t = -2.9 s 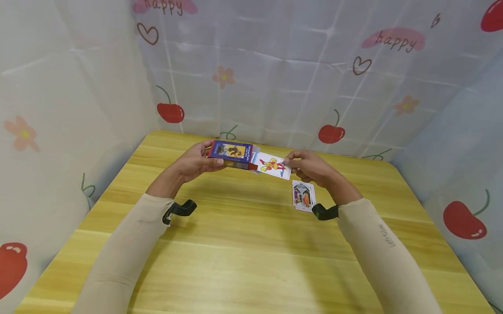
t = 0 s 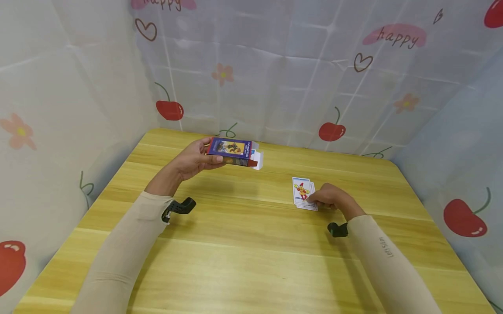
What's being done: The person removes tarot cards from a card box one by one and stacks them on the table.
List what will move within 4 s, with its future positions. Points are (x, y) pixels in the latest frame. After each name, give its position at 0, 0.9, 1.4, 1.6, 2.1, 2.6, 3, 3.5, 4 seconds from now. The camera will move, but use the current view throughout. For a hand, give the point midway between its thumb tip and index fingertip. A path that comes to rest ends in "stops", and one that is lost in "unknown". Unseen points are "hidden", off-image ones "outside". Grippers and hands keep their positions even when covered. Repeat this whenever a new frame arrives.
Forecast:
tarot card with red-robed figure and yellow coins: hidden hidden hidden hidden (257, 161) (259, 159) (261, 160) (265, 162) (271, 161)
right hand: (316, 202) (291, 164) (261, 157) (257, 157) (263, 158) (269, 158) (273, 160) (279, 160) (288, 163)

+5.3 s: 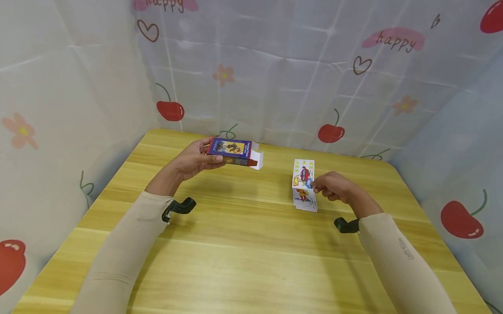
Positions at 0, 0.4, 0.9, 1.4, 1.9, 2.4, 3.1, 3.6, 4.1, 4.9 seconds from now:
tarot card with red-robed figure and yellow coins: (303, 174) (304, 189) (304, 193) stops
tarot card with man beside green bush: hidden hidden hidden hidden hidden hidden (256, 159) (258, 158) (262, 159) (270, 161)
right hand: (314, 187) (316, 198) (317, 204) (317, 198) (280, 163) (258, 158) (260, 158) (266, 156) (273, 158) (281, 160)

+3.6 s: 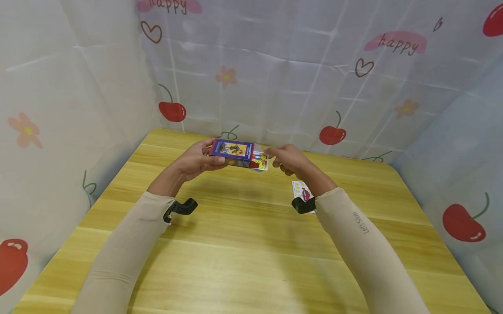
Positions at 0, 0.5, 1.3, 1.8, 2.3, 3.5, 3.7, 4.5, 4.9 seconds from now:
tarot card with man beside green bush: (259, 160) (264, 160) (272, 163) (277, 156) (285, 156) (302, 191) (303, 193) stops
right hand: (268, 158) (275, 160) (282, 162) (290, 165) (296, 169) (313, 201) (313, 202) (301, 180) (264, 157)

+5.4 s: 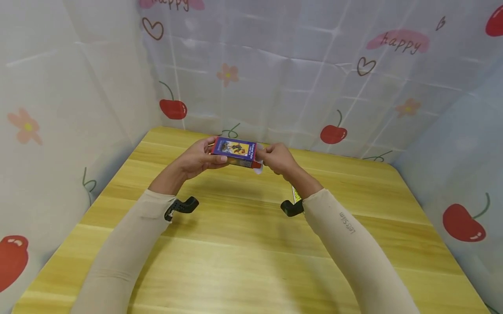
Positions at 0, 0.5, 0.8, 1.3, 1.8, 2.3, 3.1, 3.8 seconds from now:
dark tarot card with red enthroned figure: hidden (259, 159) (262, 159) (264, 159) (269, 161) (273, 160) (304, 166) (303, 187)
left hand: (229, 148) (228, 147) (228, 147) (227, 146) (228, 147) (226, 146) (228, 147) (228, 158)
right hand: (260, 158) (270, 158) (276, 159) (276, 158) (282, 159) (289, 162) (312, 183) (317, 197)

